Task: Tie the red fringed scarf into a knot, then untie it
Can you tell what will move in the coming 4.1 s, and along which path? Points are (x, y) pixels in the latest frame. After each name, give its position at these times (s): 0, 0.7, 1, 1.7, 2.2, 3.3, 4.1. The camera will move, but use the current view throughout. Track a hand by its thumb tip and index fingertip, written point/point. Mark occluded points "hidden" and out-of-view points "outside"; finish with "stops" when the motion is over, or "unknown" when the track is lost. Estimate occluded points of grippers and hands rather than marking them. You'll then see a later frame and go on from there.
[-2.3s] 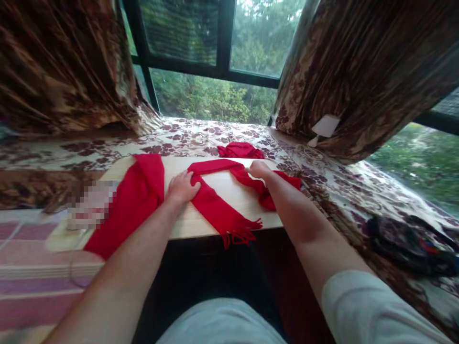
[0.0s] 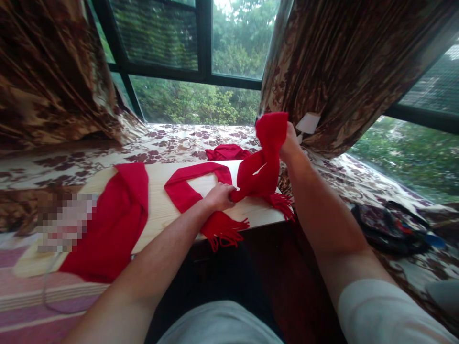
red fringed scarf: (245, 178) (228, 188) (231, 186) (223, 179) (229, 191) (227, 187) (221, 188)
left hand: (233, 203)/(238, 196) (224, 197)/(227, 181) (219, 192)/(219, 178) (222, 193)/(227, 184) (222, 186)/(222, 192) (205, 242)/(213, 220) (210, 226)/(216, 217)
right hand: (259, 132)/(258, 135) (234, 196)/(240, 193) (236, 193)/(238, 191) (228, 196)/(225, 195) (240, 206)/(238, 203) (244, 207)/(246, 201) (229, 203)/(230, 203)

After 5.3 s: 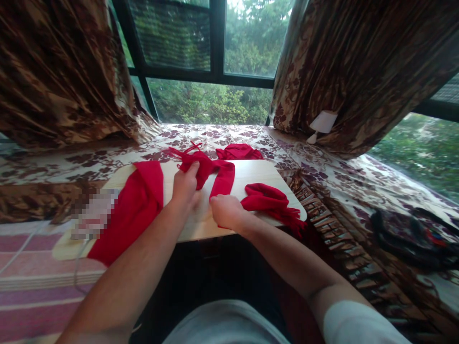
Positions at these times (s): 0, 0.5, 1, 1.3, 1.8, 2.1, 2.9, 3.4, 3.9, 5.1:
red fringed scarf: (223, 183) (225, 192) (221, 185) (219, 199) (217, 196) (217, 197) (217, 195) (219, 196) (221, 195) (211, 198)
left hand: (198, 162)/(198, 163) (223, 192)/(227, 200) unknown

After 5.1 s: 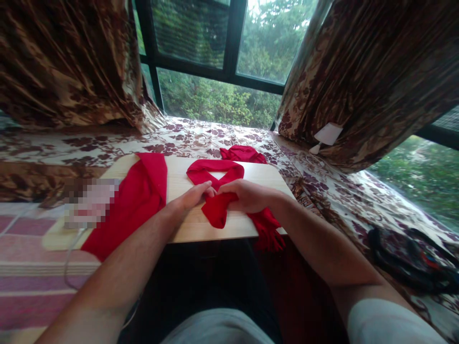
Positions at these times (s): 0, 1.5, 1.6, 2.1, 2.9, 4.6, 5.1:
red fringed scarf: (221, 200) (227, 188) (228, 189) (227, 189) (229, 190) (226, 194) (227, 190)
right hand: (232, 207)/(222, 206) (232, 209)/(225, 200) (233, 213)/(225, 205) (234, 205)/(225, 195) (242, 194)/(239, 186) (218, 185)/(220, 186) (219, 179)/(220, 180)

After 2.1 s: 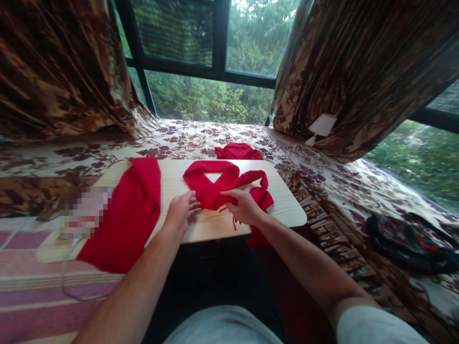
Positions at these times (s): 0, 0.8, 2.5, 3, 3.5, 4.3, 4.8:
red fringed scarf: (219, 188) (223, 189) (219, 194) (220, 189) (228, 191) (210, 203) (205, 211)
left hand: (195, 193)/(192, 195) (213, 195)/(211, 190) (212, 188)/(212, 190) (209, 191)/(212, 189) unknown
right hand: (228, 204)/(218, 195) (235, 192)/(232, 184) (211, 185)/(214, 186) (211, 179)/(213, 180) (217, 176)/(219, 177) (224, 181)/(226, 181) (223, 189)/(223, 186)

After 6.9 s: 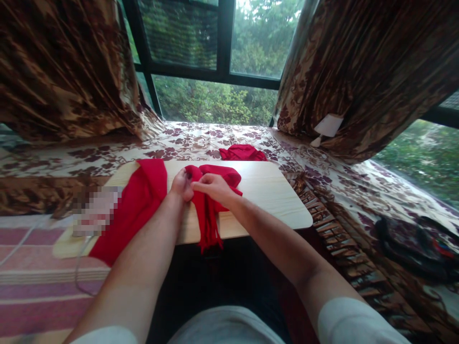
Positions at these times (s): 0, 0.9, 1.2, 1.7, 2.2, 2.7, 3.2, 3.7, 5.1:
red fringed scarf: (207, 203) (219, 196) (220, 197) (220, 197) (222, 200) (221, 198) (223, 197) stops
left hand: (188, 169)/(198, 168) (189, 167)/(199, 169) (193, 167)/(200, 167) (194, 170)/(197, 169) (194, 170)/(199, 169) (202, 176)/(204, 175) (210, 184)/(208, 179) (209, 183)/(204, 177) (209, 183)/(206, 181)
right hand: (191, 188)/(197, 188) (229, 155)/(219, 145) (231, 154)/(227, 149) (238, 159)/(237, 157) (239, 165)/(246, 165) (232, 171)/(231, 172) (239, 154)/(239, 154) (256, 163)/(255, 162) (256, 184)/(255, 184)

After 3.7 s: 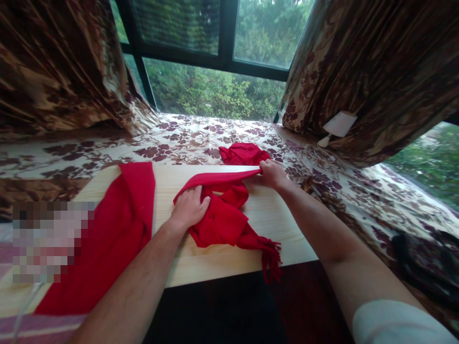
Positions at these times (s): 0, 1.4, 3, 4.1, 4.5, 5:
red fringed scarf: (224, 214) (226, 212) (213, 192) (206, 191) (208, 193) (222, 202)
left hand: (207, 196)/(201, 187) (208, 196)/(203, 191) (203, 209)/(208, 197) (193, 195)/(198, 184) (198, 197)/(202, 190) (199, 197)/(203, 186)
right hand: (264, 171)/(262, 168) (263, 196)/(261, 196) (262, 199)/(258, 193) (211, 201)/(211, 192) (209, 208)/(215, 203) (252, 205)/(249, 198)

